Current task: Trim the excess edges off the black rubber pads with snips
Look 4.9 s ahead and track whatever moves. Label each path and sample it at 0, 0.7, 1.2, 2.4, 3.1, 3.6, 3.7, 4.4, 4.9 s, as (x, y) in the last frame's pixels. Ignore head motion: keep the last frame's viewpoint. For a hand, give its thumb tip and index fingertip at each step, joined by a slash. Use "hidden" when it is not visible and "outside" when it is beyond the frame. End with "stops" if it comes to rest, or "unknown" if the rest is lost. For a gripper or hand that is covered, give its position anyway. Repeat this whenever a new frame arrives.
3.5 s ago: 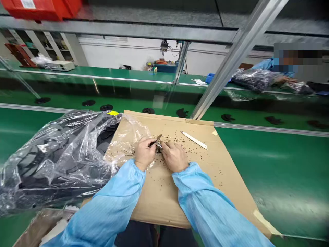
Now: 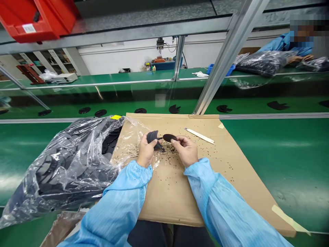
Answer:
black notched rubber pad: (153, 137) (160, 142) (158, 144) (162, 142) (163, 142) (158, 139) (160, 137) (140, 112) (140, 112)
black rubber disc: (170, 138) (168, 145) (167, 146) (163, 146) (164, 146) (165, 141) (168, 139) (143, 112) (143, 112)
black notched rubber pad: (175, 109) (175, 109) (175, 109) (175, 109) (175, 109) (175, 109) (175, 109) (153, 110) (153, 106)
left hand: (158, 139)/(153, 133) (168, 143)/(163, 137) (165, 143)/(160, 138) (163, 139)/(166, 142) (163, 140)/(168, 143) (162, 138)/(158, 135) (161, 137)/(156, 133) (157, 136)/(153, 132) (157, 138)/(153, 133)
right hand: (172, 140)/(174, 141) (170, 139)/(176, 145) (167, 143)/(168, 151) (167, 145)/(163, 142) (168, 145)/(163, 143) (164, 145)/(164, 139) (167, 139)/(168, 135) (160, 111)/(164, 106) (160, 110)/(162, 104)

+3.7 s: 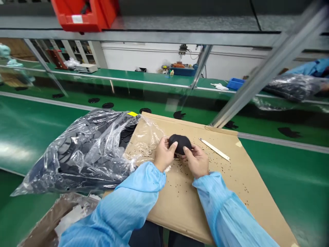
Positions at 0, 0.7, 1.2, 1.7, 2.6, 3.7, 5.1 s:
snips with cream handles: hidden hidden hidden hidden (188, 147) (190, 148) (181, 156)
black notched rubber pad: (176, 142) (157, 112) stops
black rubber disc: (184, 145) (159, 112) stops
black notched rubber pad: (179, 115) (176, 114) (178, 109) (175, 142) (168, 140) (171, 136) (169, 147)
left hand: (177, 141)/(172, 137) (173, 140)/(169, 135) (173, 142)/(170, 136) (177, 142)/(176, 140) (171, 139)/(167, 141) (173, 137)/(166, 136) (172, 140)/(173, 138)
right hand: (184, 145)/(183, 141) (175, 115)/(180, 110) (176, 114)/(180, 108) (182, 148)/(182, 142) (185, 151)/(185, 140) (184, 150)/(185, 141) (178, 160)/(175, 149)

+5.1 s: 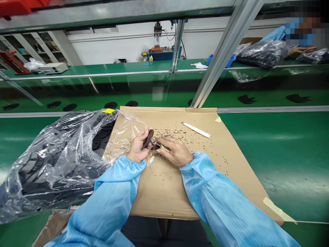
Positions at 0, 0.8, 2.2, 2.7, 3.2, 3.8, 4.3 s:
snips with cream handles: (160, 145) (161, 146) (175, 136) stops
black notched rubber pad: (149, 138) (151, 139) hidden hidden (149, 129) (153, 132) (151, 132)
black rubber disc: hidden hidden hidden (118, 136) (173, 134) (166, 137) (164, 135)
right hand: (158, 150)/(154, 139) (159, 147)/(156, 139) (94, 159)/(97, 152) (116, 135)/(120, 131) (173, 133)/(171, 127) (160, 138)/(164, 130) (167, 132)/(168, 130)

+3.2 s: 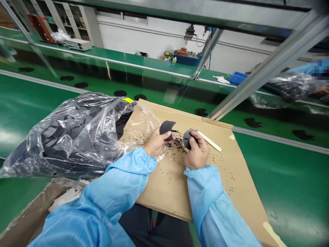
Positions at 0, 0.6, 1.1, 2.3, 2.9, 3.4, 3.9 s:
black notched rubber pad: (168, 128) (168, 131) (167, 131) (169, 137) (171, 134) stops
black rubber disc: (190, 139) (180, 140) (180, 137) (175, 142) (172, 138) stops
left hand: (173, 132)/(171, 129) (177, 134)/(174, 132) (177, 134)/(174, 129) (178, 137)/(176, 133) (176, 132)/(175, 132) (175, 131)/(177, 142) (177, 132)/(176, 136)
right hand: (191, 138)/(189, 131) (177, 139)/(181, 132) (187, 136)/(186, 134) (179, 138)/(179, 151) (177, 142)/(175, 134) (180, 141)/(175, 136) (181, 141)/(177, 136)

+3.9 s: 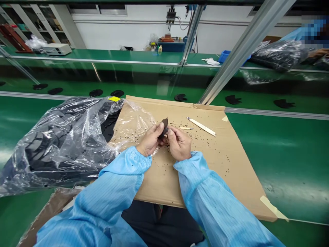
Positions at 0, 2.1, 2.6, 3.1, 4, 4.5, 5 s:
black notched rubber pad: (163, 127) (138, 93) stops
black rubber disc: (164, 130) (141, 94) stops
black notched rubber pad: (180, 97) (146, 119) (147, 120) (149, 121) (162, 121) (160, 123) (159, 125)
black rubber disc: hidden hidden hidden (163, 119) (176, 127) (179, 123) (167, 129)
left hand: (164, 123)/(165, 127) (159, 121)/(159, 122) unknown
right hand: (169, 131)/(165, 127) (149, 110)/(156, 109) (109, 137)/(108, 136) (164, 117)/(168, 116) (174, 125)/(173, 122) (182, 119)/(180, 120) (167, 127)/(168, 122)

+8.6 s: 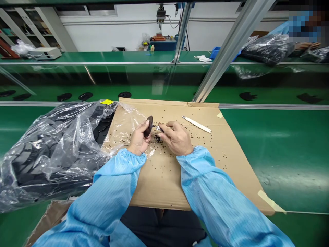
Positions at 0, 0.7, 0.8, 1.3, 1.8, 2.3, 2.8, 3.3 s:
snips with cream handles: (161, 130) (161, 130) (161, 130) (162, 128) (167, 125) (157, 133) (157, 136) (159, 139)
black notched rubber pad: (149, 126) (148, 125) (148, 125) (148, 124) (152, 123) (147, 128) (148, 132) (150, 134)
black rubber disc: (149, 128) (150, 127) (150, 127) (150, 126) (155, 127) (148, 129) (149, 133) (151, 136)
right hand: (159, 133)/(158, 125) (160, 131)/(159, 125) (160, 131)/(159, 125) (162, 130)/(160, 124) (167, 126)/(164, 121) (158, 135)/(154, 128) (157, 138)/(153, 131) (158, 141)/(155, 136)

